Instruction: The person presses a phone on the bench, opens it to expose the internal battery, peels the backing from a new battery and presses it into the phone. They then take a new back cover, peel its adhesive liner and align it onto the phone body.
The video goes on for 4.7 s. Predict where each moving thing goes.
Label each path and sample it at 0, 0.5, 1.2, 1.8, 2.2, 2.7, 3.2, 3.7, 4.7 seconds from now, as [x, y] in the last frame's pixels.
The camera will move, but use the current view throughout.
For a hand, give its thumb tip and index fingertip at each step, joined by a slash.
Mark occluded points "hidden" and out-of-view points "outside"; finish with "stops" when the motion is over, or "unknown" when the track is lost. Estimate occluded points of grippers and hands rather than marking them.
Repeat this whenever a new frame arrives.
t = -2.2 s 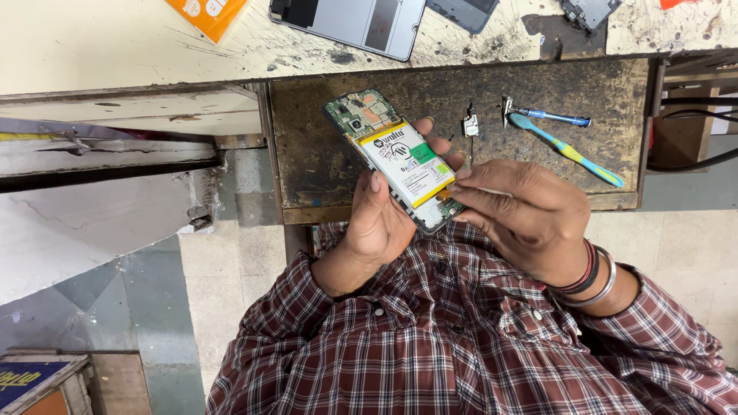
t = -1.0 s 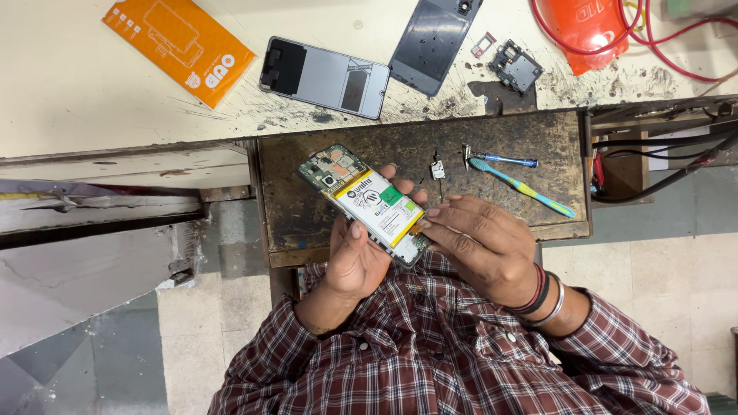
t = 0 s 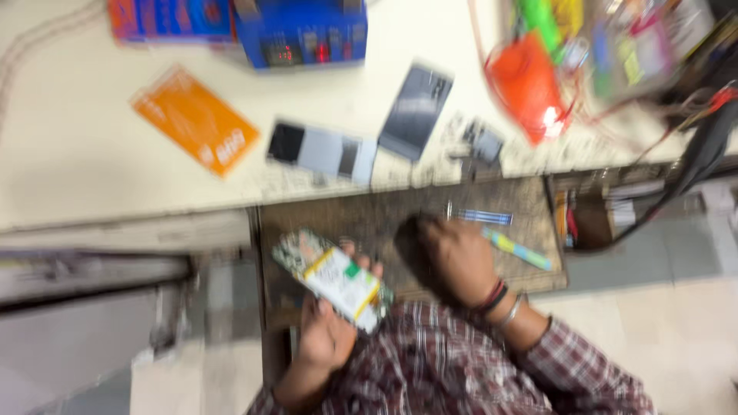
opened smartphone with white battery and printed screen film: [332, 278] [341, 257] [359, 242] [378, 237] [383, 237] [369, 245] [374, 247] [379, 248] [381, 256]
small silver speaker module: hidden hidden [432, 292] hidden hidden hidden hidden [418, 297] [418, 307]
left hand: [323, 302]/[341, 249] [330, 268]/[346, 230] [350, 256]/[368, 216] [372, 249]/[389, 210] [376, 245]/[391, 208] [361, 258]/[381, 216] [367, 273]/[388, 217] [373, 272]/[395, 213] [375, 287]/[397, 223]
right hand: [424, 244]/[422, 227] [429, 223]/[419, 211] [434, 294]/[431, 284] [433, 275]/[426, 265] [433, 273]/[424, 264] [427, 293]/[411, 283] [434, 301]/[424, 292] [434, 312]/[429, 297] [423, 314]/[426, 305]

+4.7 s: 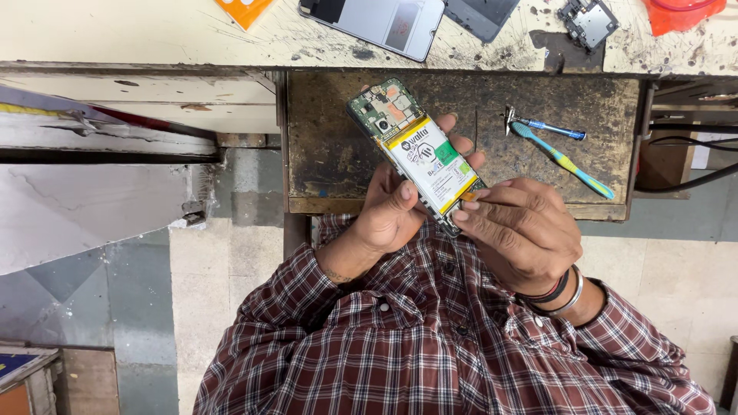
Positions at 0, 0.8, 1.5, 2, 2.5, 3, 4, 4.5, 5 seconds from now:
opened smartphone with white battery and printed screen film: [420, 156] [412, 157] [408, 158] [404, 158] [406, 158] [405, 161] [416, 138] [411, 142] [399, 141]
left hand: [408, 188]/[443, 121] [400, 183]/[436, 122] [399, 185]/[430, 123] [398, 188]/[427, 124] [404, 192]/[424, 126] [406, 196]/[425, 129] [426, 160]/[426, 104] [425, 168]/[417, 112] [415, 172]/[412, 112]
right hand: [454, 224]/[461, 216] [457, 220]/[472, 198] [462, 217]/[466, 196] [466, 208]/[462, 194] [462, 206]/[462, 194] [466, 213]/[463, 195] [470, 188]/[469, 163] [456, 197]/[461, 167] [460, 201]/[457, 171]

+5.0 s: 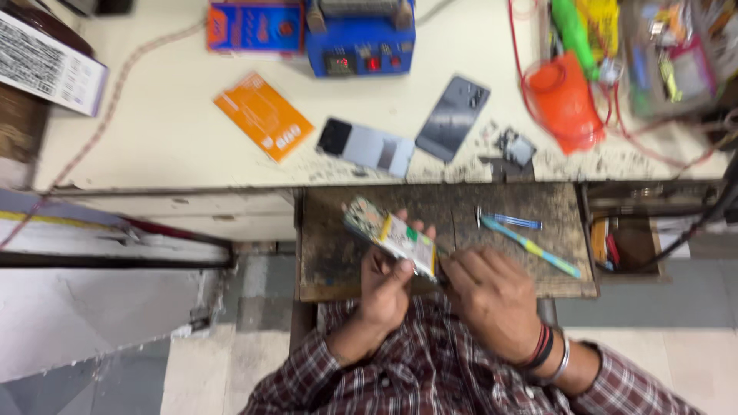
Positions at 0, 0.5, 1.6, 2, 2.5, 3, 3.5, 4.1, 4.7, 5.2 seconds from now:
opened smartphone with white battery and printed screen film: [393, 237] [389, 248] [388, 247] [390, 249] [388, 245] [413, 268] [417, 272] [420, 273] [402, 247] [412, 249]
left hand: [408, 262]/[402, 215] [385, 269]/[401, 219] [394, 274]/[400, 224] [394, 276]/[401, 225] [394, 274]/[403, 224] [420, 310]/[423, 249] [425, 317]/[429, 271] [428, 315]/[431, 276] [427, 280]/[401, 208] [426, 285]/[394, 214]
right hand: [450, 286]/[443, 260] [441, 294]/[449, 262] [450, 294]/[441, 277] [446, 293]/[445, 276] [447, 300]/[436, 280] [451, 273]/[439, 227] [438, 279]/[425, 233] [434, 289]/[425, 236] [438, 314]/[435, 254] [449, 271]/[451, 252]

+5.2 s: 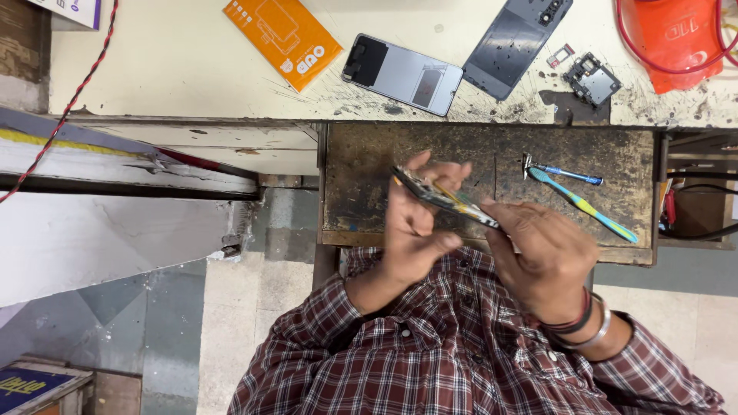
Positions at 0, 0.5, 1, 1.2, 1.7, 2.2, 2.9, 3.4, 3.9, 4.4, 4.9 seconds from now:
opened smartphone with white battery and printed screen film: [445, 198] [442, 225] [436, 241] [436, 241] [441, 234] [445, 228] [439, 239] [434, 243] stops
left hand: [457, 238]/[428, 157] [433, 213]/[438, 204] [425, 226]/[432, 219] [428, 228]/[436, 221] [440, 216]/[449, 215] [445, 207]/[448, 205] [436, 218]/[445, 216] [428, 225]/[434, 220] stops
right hand: [483, 225]/[489, 204] [462, 254]/[465, 235] [473, 254]/[464, 243] [470, 256]/[462, 245] [474, 241]/[468, 236] [478, 230]/[469, 229] [474, 248]/[466, 239] [466, 256]/[460, 248] [465, 256]/[458, 247] [463, 253]/[454, 246] [461, 251]/[452, 242]

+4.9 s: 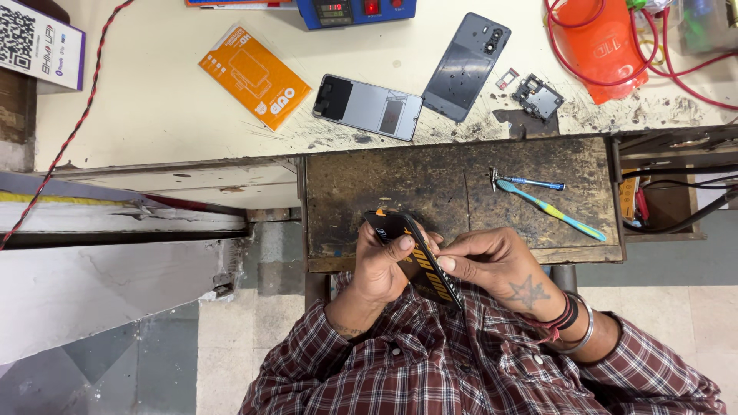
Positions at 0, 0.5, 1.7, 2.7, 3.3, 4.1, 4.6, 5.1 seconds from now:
opened smartphone with white battery and printed screen film: [416, 259] [417, 257] [416, 256] [454, 207] [461, 215] [440, 224] [414, 186] [422, 173]
left hand: [409, 240]/[418, 237] [409, 239]/[419, 240] [411, 239]/[419, 239] [443, 224]/[446, 201] [446, 239]/[449, 230] [406, 215]/[466, 199] [368, 178]/[452, 168] [387, 155]/[462, 149]
right hand: [446, 266]/[437, 258] [447, 265]/[436, 255] [445, 264]/[436, 259] [476, 227]/[470, 215] [475, 242]/[475, 235] [459, 255]/[456, 252] [460, 263]/[462, 253] [457, 272]/[460, 264]

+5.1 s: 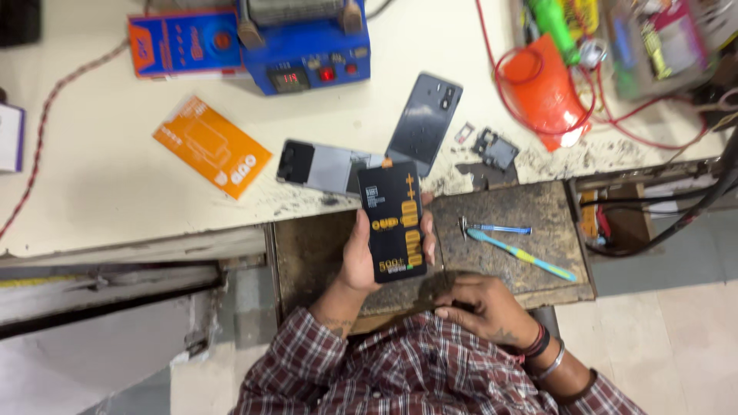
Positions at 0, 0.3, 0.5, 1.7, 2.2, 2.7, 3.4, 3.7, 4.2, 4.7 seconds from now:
opened smartphone with white battery and printed screen film: [393, 221] [397, 222] [400, 220] [407, 223] [406, 222] [411, 216] [412, 218] [410, 220] stops
left hand: [357, 208]/[430, 194] [362, 204]/[432, 194] [365, 201]/[434, 193] [373, 202]/[436, 198] [374, 203]/[437, 197] [378, 196]/[442, 190] [380, 197]/[443, 193] [379, 198]/[440, 195] [377, 200]/[438, 196] [374, 203]/[437, 196]
right hand: [439, 313]/[441, 305] [439, 298]/[443, 295] [440, 294]/[443, 291] [445, 284]/[444, 283] [447, 282]/[445, 281] [450, 274]/[447, 274] [451, 270]/[445, 268] [449, 270]/[443, 269] stops

